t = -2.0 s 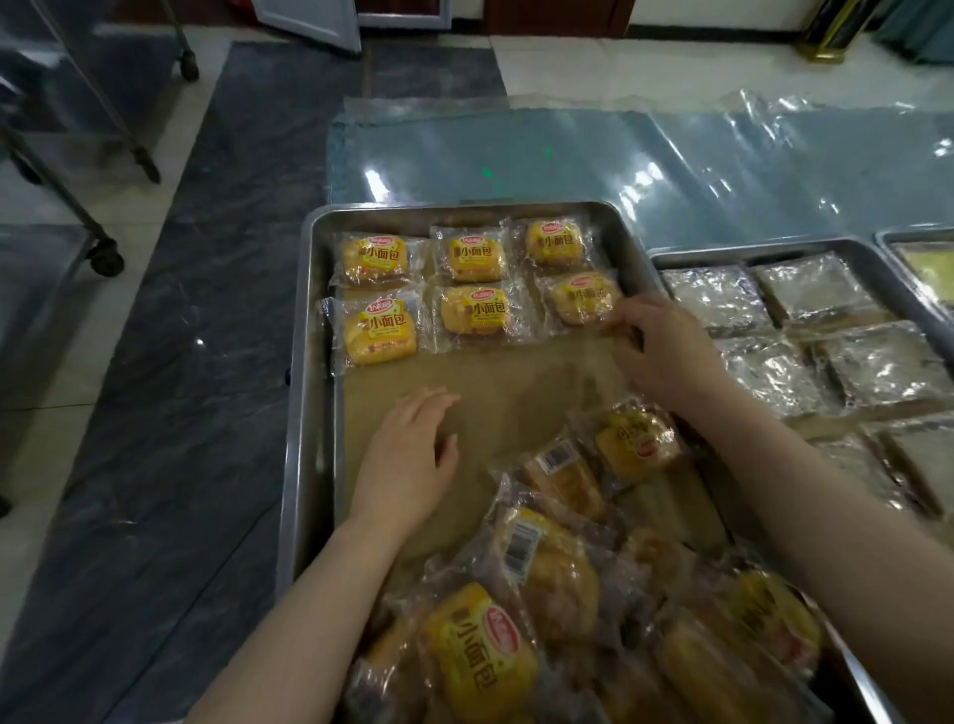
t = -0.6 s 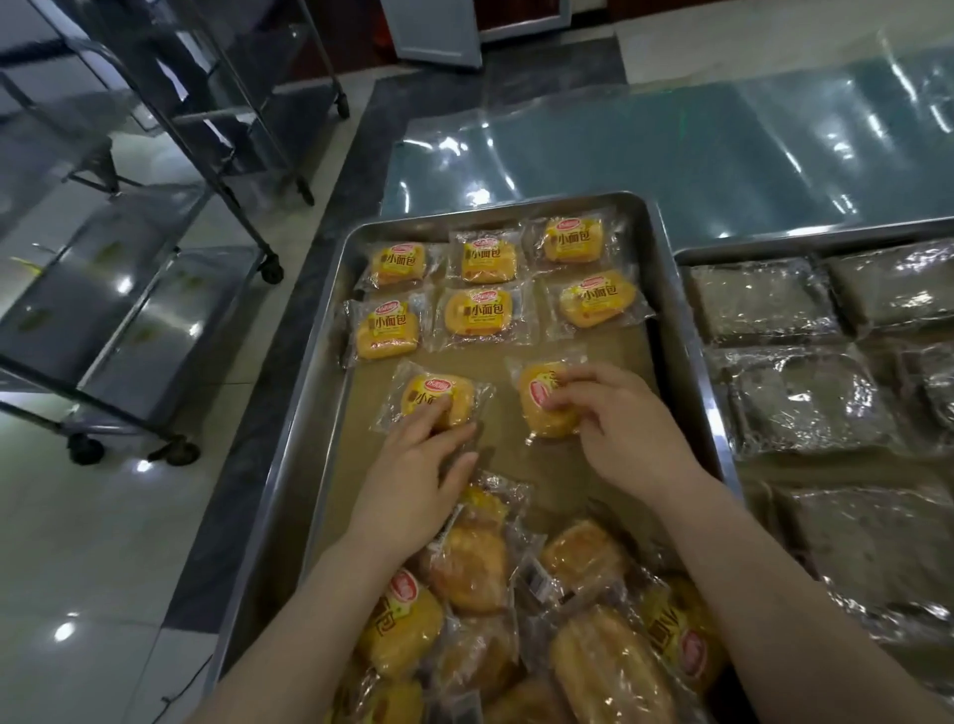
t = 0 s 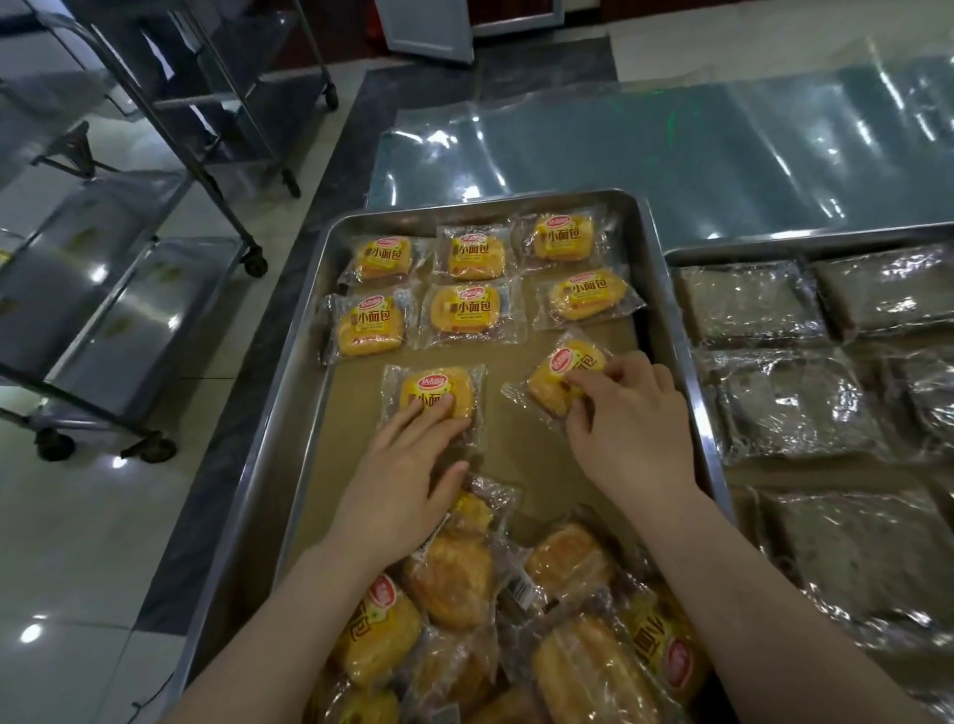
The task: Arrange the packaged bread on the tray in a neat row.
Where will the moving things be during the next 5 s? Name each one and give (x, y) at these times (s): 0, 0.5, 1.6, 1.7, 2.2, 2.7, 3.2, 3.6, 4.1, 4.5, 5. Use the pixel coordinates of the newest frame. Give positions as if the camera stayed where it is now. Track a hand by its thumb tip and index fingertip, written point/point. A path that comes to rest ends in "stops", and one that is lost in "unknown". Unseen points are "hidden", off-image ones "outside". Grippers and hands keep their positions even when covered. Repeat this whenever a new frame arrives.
yellow packaged bread: (437, 393) (464, 378) (474, 374) stops
yellow packaged bread: (566, 376) (583, 374) (590, 366) stops
yellow packaged bread: (376, 627) (376, 627) (376, 627) (333, 617) (334, 565) (350, 512) (354, 473) (364, 388) (375, 386) stops
yellow packaged bread: (452, 575) (452, 575) (437, 572) (441, 568) (460, 547) (524, 566) (536, 462) (521, 433) (448, 491) (379, 583) (379, 517)
left hand: (467, 460)/(470, 409) (490, 443)/(497, 407) (294, 545)/(321, 517) (298, 595)/(298, 534) (304, 662)/(301, 578) (343, 608)/(327, 524) (391, 568)/(373, 477) (391, 469)/(379, 392) (436, 592)/(433, 471) (330, 581)/(354, 548) (272, 592)/(238, 512)
right hand: (580, 400)/(577, 378) (581, 420)/(568, 361) (410, 556)/(441, 510) (427, 566)/(441, 506) (439, 550)/(458, 491) (502, 557)/(544, 545) (503, 463)/(558, 427) (508, 450)/(539, 418) (449, 475)/(474, 481) (400, 569)/(418, 512) (398, 502)/(419, 504)

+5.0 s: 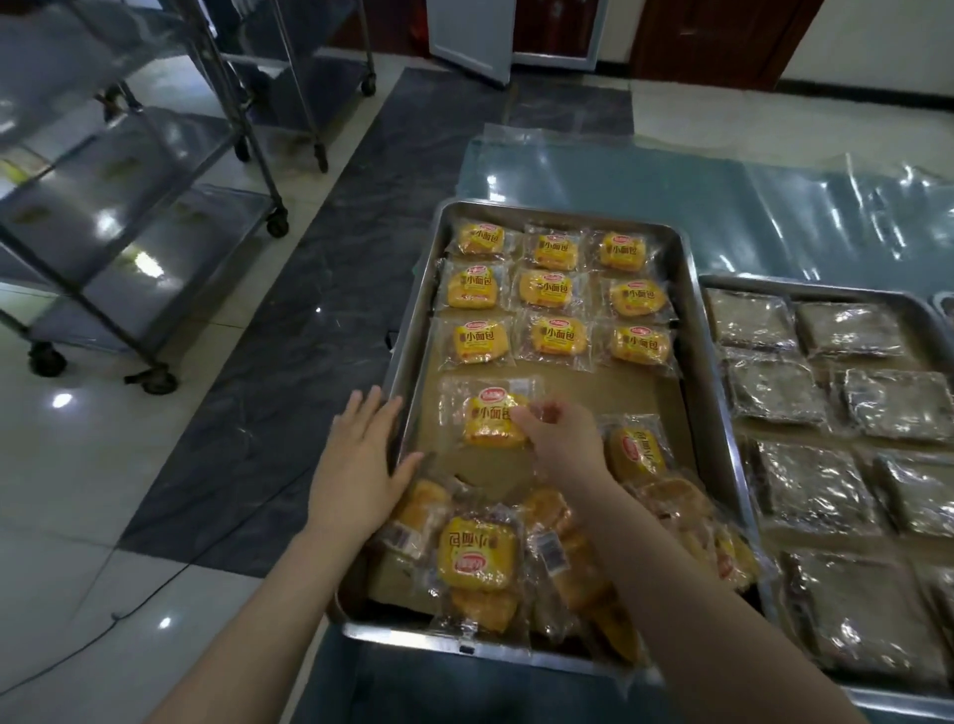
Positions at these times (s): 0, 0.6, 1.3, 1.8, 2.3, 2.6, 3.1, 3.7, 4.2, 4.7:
yellow packaged bread: (493, 417) (459, 388) stops
yellow packaged bread: (638, 451) (638, 451) (634, 456) (561, 412) (581, 431) (566, 417) (546, 391) stops
yellow packaged bread: hidden hidden hidden hidden hidden hidden hidden (624, 490) (636, 447) (654, 439)
yellow packaged bread: (420, 512) (420, 512) (420, 512) (420, 512) (420, 512) (420, 512) (420, 512) (420, 512) (437, 517) (448, 467)
left hand: (420, 451)/(397, 395) (428, 449)/(394, 390) (436, 463)/(430, 410) (439, 461)/(432, 410) (437, 462)/(431, 412) (436, 461)/(431, 414) (436, 462)/(431, 414) (443, 488)/(438, 447) (450, 554)/(459, 458) (445, 506)/(460, 439)
right hand: (513, 406)/(521, 412) (440, 397)/(446, 343) (624, 449)/(672, 451) (557, 413)/(578, 390) (604, 422)/(592, 397) (576, 411)/(587, 388) (551, 405)/(555, 373) (621, 526)/(631, 447) (653, 478)/(648, 423) (687, 416)/(675, 389)

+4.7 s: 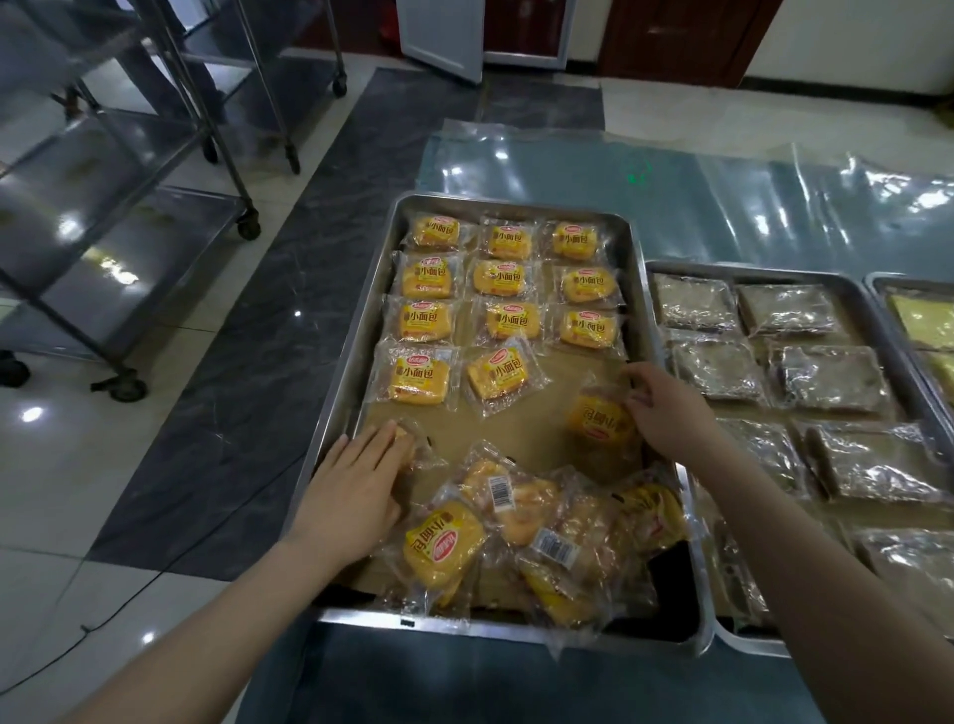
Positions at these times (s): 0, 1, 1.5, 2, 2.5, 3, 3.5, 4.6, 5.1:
yellow packaged bread: (498, 373) (498, 373) (498, 373) (492, 374) (507, 386) stops
yellow packaged bread: (601, 418) (593, 418) (583, 376) (594, 376) stops
yellow packaged bread: (400, 452) (397, 451) (397, 449) (396, 449) (394, 444) (416, 427) (431, 429) (395, 429) (395, 429)
yellow packaged bread: (443, 542) (443, 542) (443, 542) (443, 542) (443, 542) (443, 542) (443, 542) (369, 483) (377, 480)
yellow packaged bread: (484, 481) (484, 481) (484, 481) (484, 481) (484, 481) (484, 481) (484, 481) (538, 465) (537, 470)
left hand: (396, 490)/(410, 424) (386, 488)/(401, 419) (390, 483)/(400, 420) (387, 491)/(401, 420) (368, 441)/(373, 424) (380, 418)/(377, 419) (398, 522)/(392, 513) (336, 472)/(347, 451) (338, 489)/(335, 486)
right hand: (630, 395)/(620, 370) (579, 407)/(610, 395) (565, 406)/(572, 357) (497, 398)/(485, 349) (495, 426)/(503, 367) (440, 413)/(457, 384) (440, 425)/(434, 390) (508, 487)/(533, 420) (520, 501)/(534, 430)

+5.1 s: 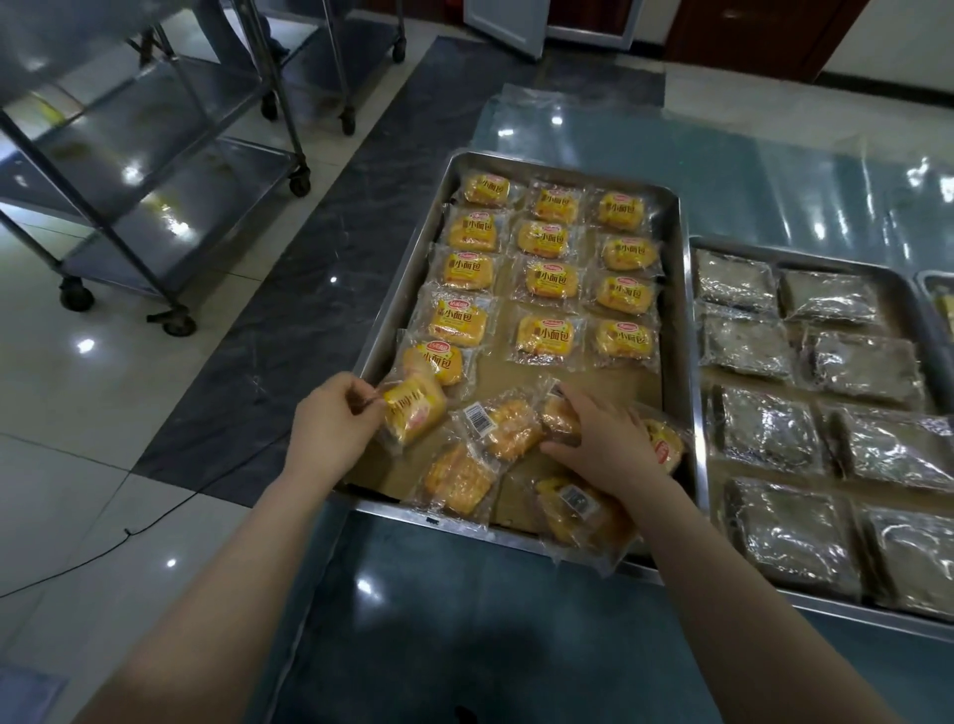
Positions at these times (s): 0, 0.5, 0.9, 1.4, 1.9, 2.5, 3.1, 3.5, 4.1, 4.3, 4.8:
yellow packaged bread: (411, 406) (402, 453) (410, 436) hidden hidden (408, 431) stops
yellow packaged bread: (560, 412) (572, 405) (562, 389) (585, 383) (559, 381) (524, 350) (532, 351) stops
yellow packaged bread: (505, 427) (505, 427) (505, 427) (505, 427) (505, 427) (505, 427) (505, 418) (533, 422) (519, 415) (519, 415) (530, 416)
yellow packaged bread: (662, 445) (662, 445) (662, 445) (662, 445) (662, 445) (662, 445) (662, 445) (662, 445) (662, 445) (642, 442) (637, 432)
left hand: (378, 403)/(377, 400) (363, 434)/(358, 469) (393, 419)/(380, 427) (446, 442)/(436, 388) (440, 440)/(437, 388) (440, 441)/(437, 390) (439, 444)/(437, 392) (438, 443)/(437, 391) (448, 445)/(448, 399) (452, 440)/(449, 391) (526, 442)/(532, 385)
right hand: (541, 440)/(561, 378) (571, 418)/(590, 403) (586, 365)/(591, 357) (611, 404)/(604, 382) (568, 390)/(567, 357) (518, 362)/(530, 334) (519, 418)/(520, 420) (565, 401)/(564, 412) (579, 408)/(569, 383) (631, 451)/(639, 413) (646, 426)/(632, 410)

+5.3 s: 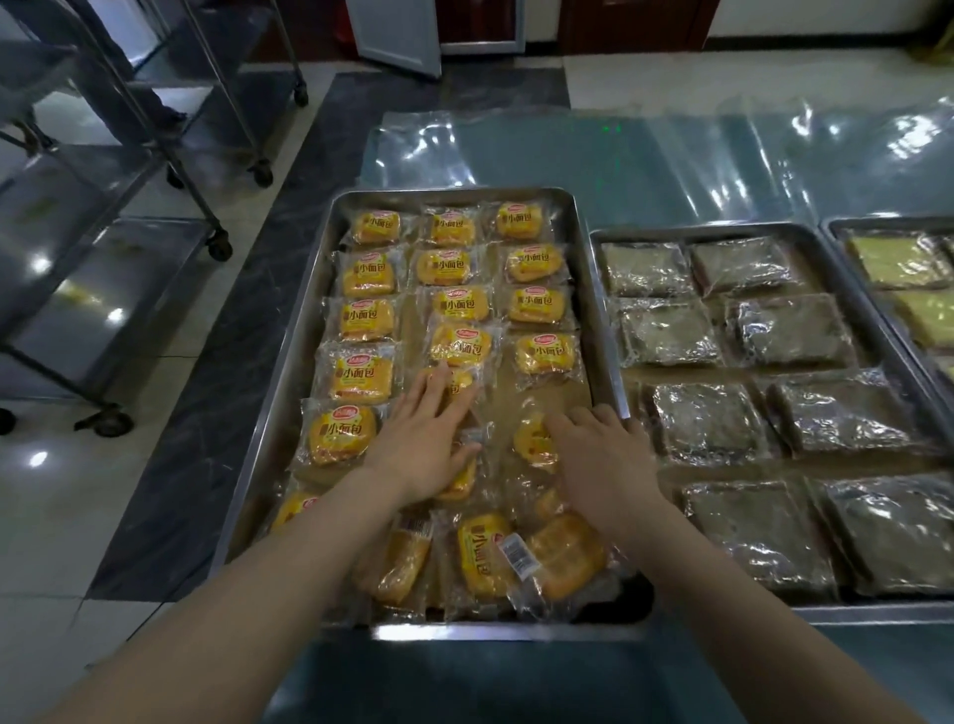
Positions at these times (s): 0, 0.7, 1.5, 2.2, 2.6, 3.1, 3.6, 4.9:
yellow packaged bread: (540, 440) (529, 399) (539, 405) stops
yellow packaged bread: (560, 557) (560, 557) (556, 539) (510, 580) (536, 558) (564, 533) (544, 501) (308, 493)
yellow packaged bread: (549, 503) (549, 503) (549, 526) (550, 551) (516, 548) (647, 488) (667, 469) (549, 468)
left hand: (480, 439)/(476, 374) (487, 465)/(482, 404) (438, 571)/(433, 505) (483, 601)/(507, 551) (472, 548)/(450, 547) (533, 518)/(535, 500) (546, 532)/(538, 493) (309, 528)/(291, 501)
right hand: (563, 449)/(549, 419) (497, 398)/(513, 345) (523, 583)/(518, 507) (488, 531)/(469, 561) (549, 540)/(537, 556) (639, 520)/(672, 503) (687, 479)/(710, 459) (457, 566)/(515, 523)

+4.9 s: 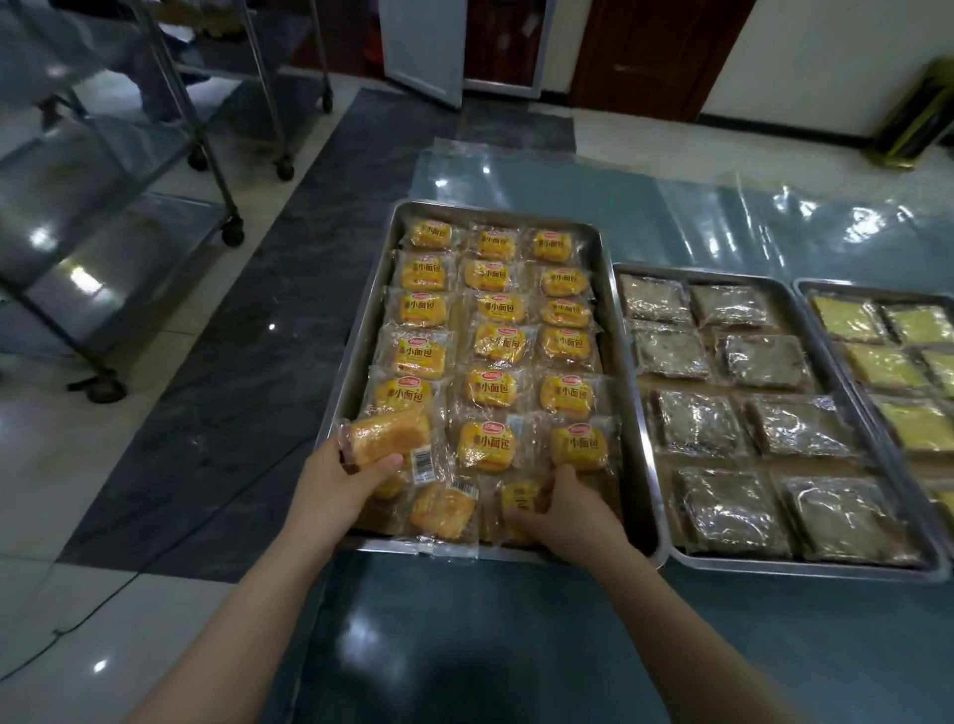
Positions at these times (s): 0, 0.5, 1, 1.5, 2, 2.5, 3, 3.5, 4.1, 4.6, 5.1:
yellow packaged bread: (388, 484) (388, 484) (388, 484) (388, 484) (388, 484) (388, 484) (378, 465) (383, 452) (384, 428) stops
yellow packaged bread: (443, 511) (443, 511) (441, 511) (465, 499) (494, 492) (470, 502) (465, 495) stops
yellow packaged bread: (522, 508) (579, 503) (588, 506) stops
yellow packaged bread: (388, 437) (405, 438) (352, 444) (313, 445) (317, 446) (327, 456) (291, 460) (283, 466) (324, 464) (377, 458) (385, 484)
left hand: (400, 458)/(386, 436) (417, 458)/(401, 436) (363, 460)/(348, 439) (326, 464)/(310, 444) (327, 467)/(311, 443) (338, 476)/(323, 454) (306, 478)/(285, 458) (280, 463)/(271, 458) (327, 473)/(307, 455) (351, 495)/(354, 475) (337, 506)/(367, 505)
right hand: (503, 509)/(546, 484) (564, 499)/(564, 445) (466, 488)/(495, 484) (525, 504)/(490, 489) (502, 453)/(500, 457) (467, 510)/(467, 443) (383, 484)/(372, 426) (395, 464)/(370, 414) (373, 414)/(378, 385) (405, 469)/(407, 461) (403, 502)/(400, 481)

